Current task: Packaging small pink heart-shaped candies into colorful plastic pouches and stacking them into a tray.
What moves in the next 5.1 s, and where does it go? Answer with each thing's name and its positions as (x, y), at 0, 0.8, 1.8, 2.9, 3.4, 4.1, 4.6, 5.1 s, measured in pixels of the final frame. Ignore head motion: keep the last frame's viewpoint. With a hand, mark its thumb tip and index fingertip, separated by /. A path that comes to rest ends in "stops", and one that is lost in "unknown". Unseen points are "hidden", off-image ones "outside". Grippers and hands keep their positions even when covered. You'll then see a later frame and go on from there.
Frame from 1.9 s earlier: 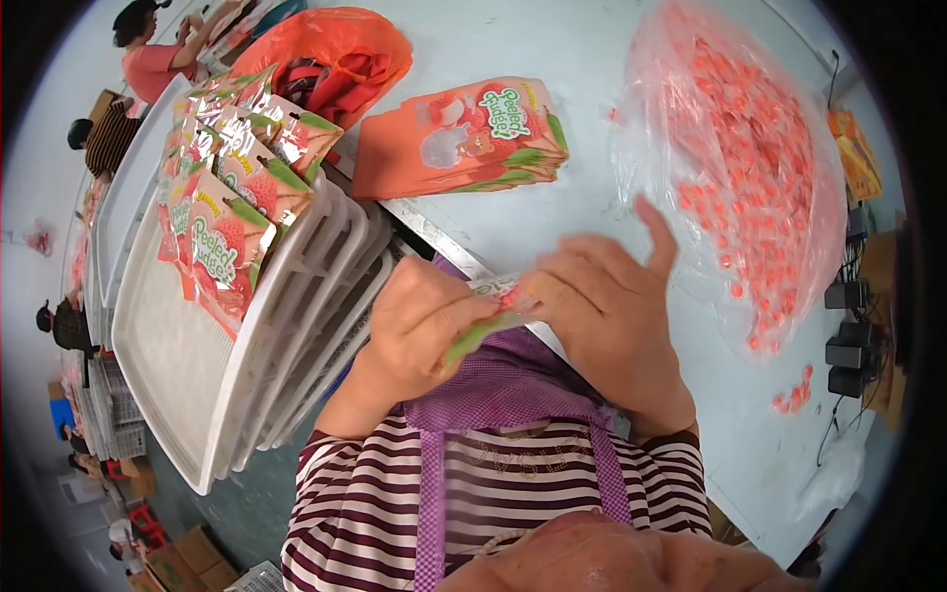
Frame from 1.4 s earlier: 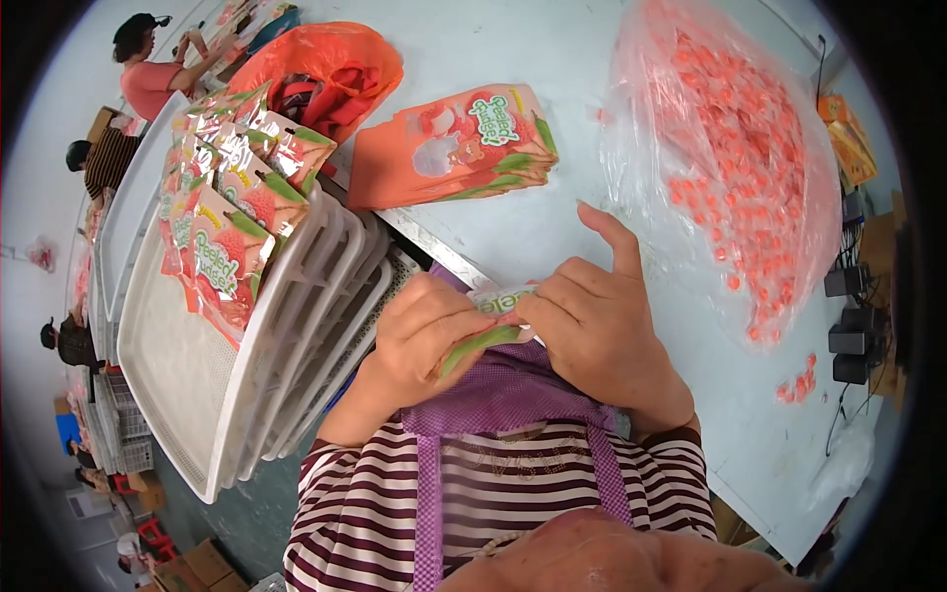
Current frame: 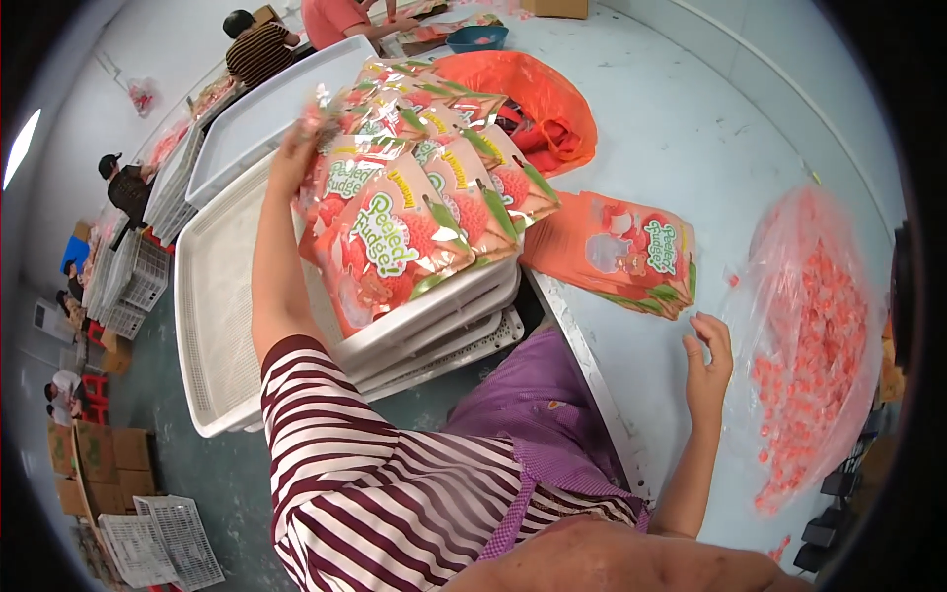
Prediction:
pink Peeled Fudge pouch: (629, 247) (629, 247) (621, 300) (634, 304) (616, 325) (622, 325) stops
handful of wrapped pink candies: hidden hidden hidden hidden hidden (713, 446) (705, 457) (693, 455)
left hand: (302, 130)/(290, 112) (515, 320)/(500, 231) (607, 364)/(627, 340) (605, 358)/(633, 355) (632, 354)/(634, 345) (638, 355)/(639, 349) stops
right hand: (689, 339)/(693, 322) (642, 342)/(658, 316) (670, 327)/(668, 327) (655, 343)/(681, 357) (760, 384)/(773, 385) (714, 463)/(720, 452) (674, 495)/(705, 484) (661, 447)/(702, 431)

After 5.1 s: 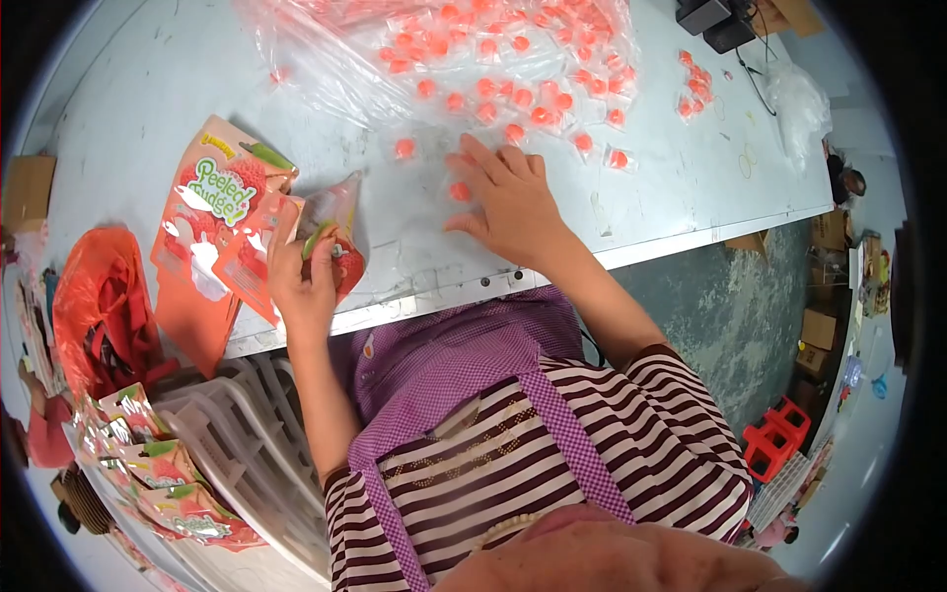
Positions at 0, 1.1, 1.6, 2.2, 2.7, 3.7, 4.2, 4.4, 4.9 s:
handful of wrapped pink candies: (488, 170) (488, 212) (485, 204) (487, 199) (489, 200) (483, 198) stops
right hand: (454, 223)/(452, 162) (516, 165)/(513, 132) (541, 144)/(544, 113) (529, 144)/(525, 110) (507, 111)/(484, 89) (448, 147)/(431, 121) (473, 191)/(450, 154) (509, 180)/(492, 127) unknown

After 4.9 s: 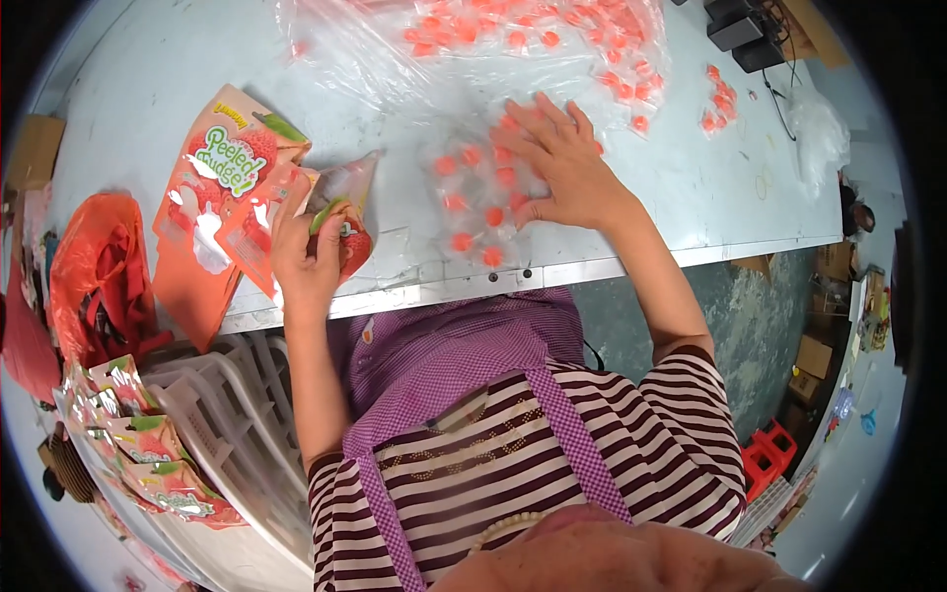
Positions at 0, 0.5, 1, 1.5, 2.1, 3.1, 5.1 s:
pink Peeled Fudge pouch: (300, 225) (301, 227) (298, 223) (302, 219) (303, 222) (303, 222) (351, 274)
handful of wrapped pink candies: (494, 192) (492, 190) (484, 194) (485, 190) (484, 195) (482, 193) (516, 157)
left hand: (334, 219)/(326, 205) (337, 221)/(323, 221) (342, 227)/(326, 216) (347, 228)/(333, 196) (303, 120)/(241, 61) (241, 200)/(251, 197) (369, 244)/(311, 206)

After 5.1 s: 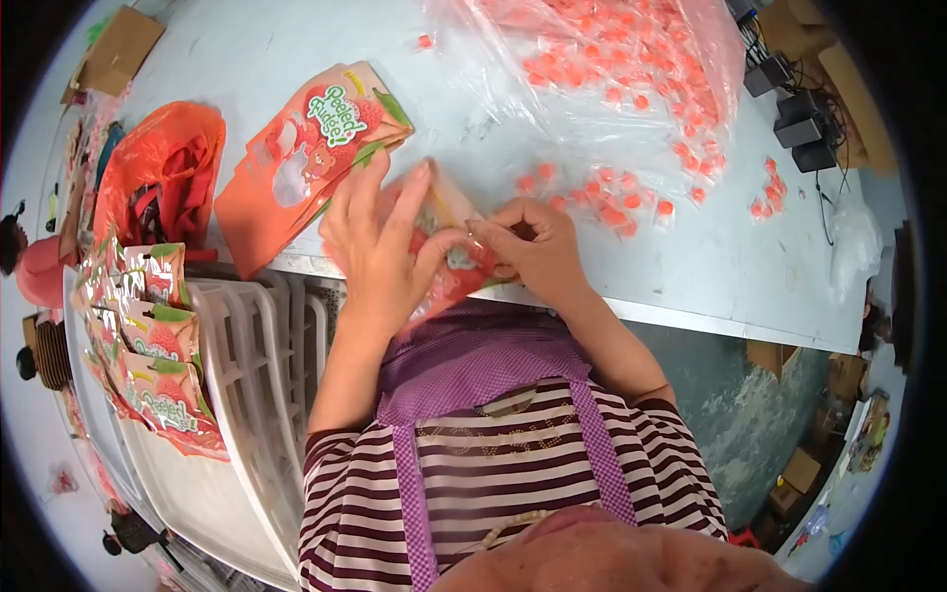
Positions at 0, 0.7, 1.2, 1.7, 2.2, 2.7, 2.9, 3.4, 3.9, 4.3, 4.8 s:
pink Peeled Fudge pouch: (425, 249) (399, 247) (405, 221) (387, 215) (393, 212) (393, 212) (396, 209) (396, 218) (411, 218) (419, 216) (424, 229)
handful of wrapped pink candies: (584, 195) (584, 195) (584, 195) (575, 212) (569, 218) (569, 229) (571, 232) (570, 228) (543, 177) (491, 173) (488, 201)
left hand: (450, 227)/(420, 172) (448, 244)/(437, 221) (437, 286)/(440, 261) (416, 229)/(406, 222) (435, 226)/(417, 214) (431, 226)/(416, 215) (432, 225)/(416, 214) (425, 221)/(410, 207) (454, 227)/(448, 215) (460, 219)/(448, 205) (464, 231)/(463, 220)
right hand: (475, 234)/(481, 240) (480, 241)/(474, 220) (481, 244)/(470, 209) (589, 249)/(611, 176) (579, 241)/(594, 180) (568, 273)/(579, 223) (568, 268)/(582, 223) (601, 233)/(611, 223) (570, 140)/(544, 146) (500, 155)/(482, 135) (483, 151)/(479, 146)

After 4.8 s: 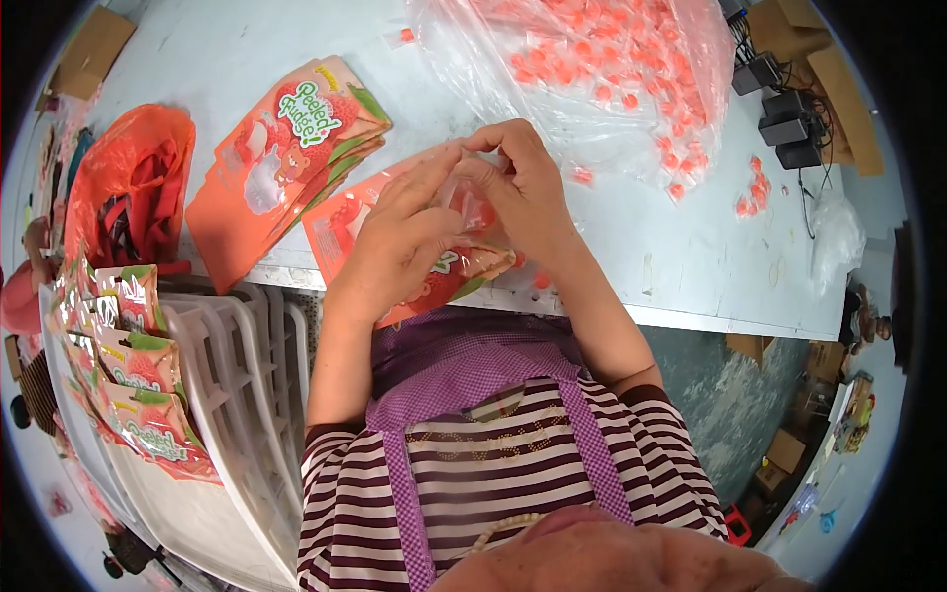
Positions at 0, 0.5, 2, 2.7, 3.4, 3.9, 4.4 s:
pink Peeled Fudge pouch: (411, 237) (423, 234) (411, 234) (416, 220) (412, 215) (416, 222) (442, 225)
handful of wrapped pink candies: (476, 204) (472, 197) (411, 216) hidden hidden hidden hidden
small handful of wrapped pink candies: (533, 274) (533, 274) (503, 209) (558, 179) (473, 168) (465, 194) hidden
left hand: (454, 238)/(453, 227) (443, 229)/(434, 222) (403, 237)/(374, 249) (419, 216)/(416, 213) (444, 203)/(442, 195) (437, 207)/(439, 207) (444, 215)/(444, 218)
right hand: (474, 153)/(469, 147) (518, 191)/(463, 135) (479, 263)/(476, 184) (541, 160)/(544, 168) (477, 145)/(469, 142) (472, 221)/(445, 125) (570, 192)/(493, 115)

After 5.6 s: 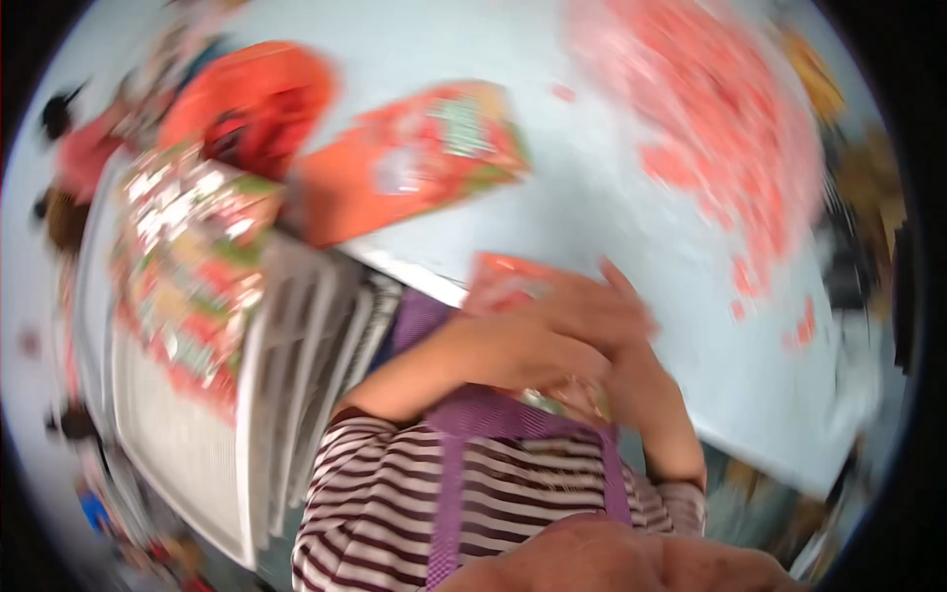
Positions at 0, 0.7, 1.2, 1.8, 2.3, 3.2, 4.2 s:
pink Peeled Fudge pouch: (536, 326) (491, 316) (506, 250) (496, 275) (499, 272) (493, 312) (481, 362)
left hand: (585, 382)/(595, 378) (429, 329)/(428, 336) (476, 298)/(464, 247) (441, 279)/(440, 271) (457, 276)/(454, 268) (496, 339)/(492, 313) (437, 388)/(462, 339)
right hand: (546, 367)/(540, 328) (536, 283)/(519, 215) (574, 230)/(576, 229) (587, 225)/(581, 227) (567, 242)/(571, 239) (547, 304)/(539, 300) (606, 313)/(602, 255)

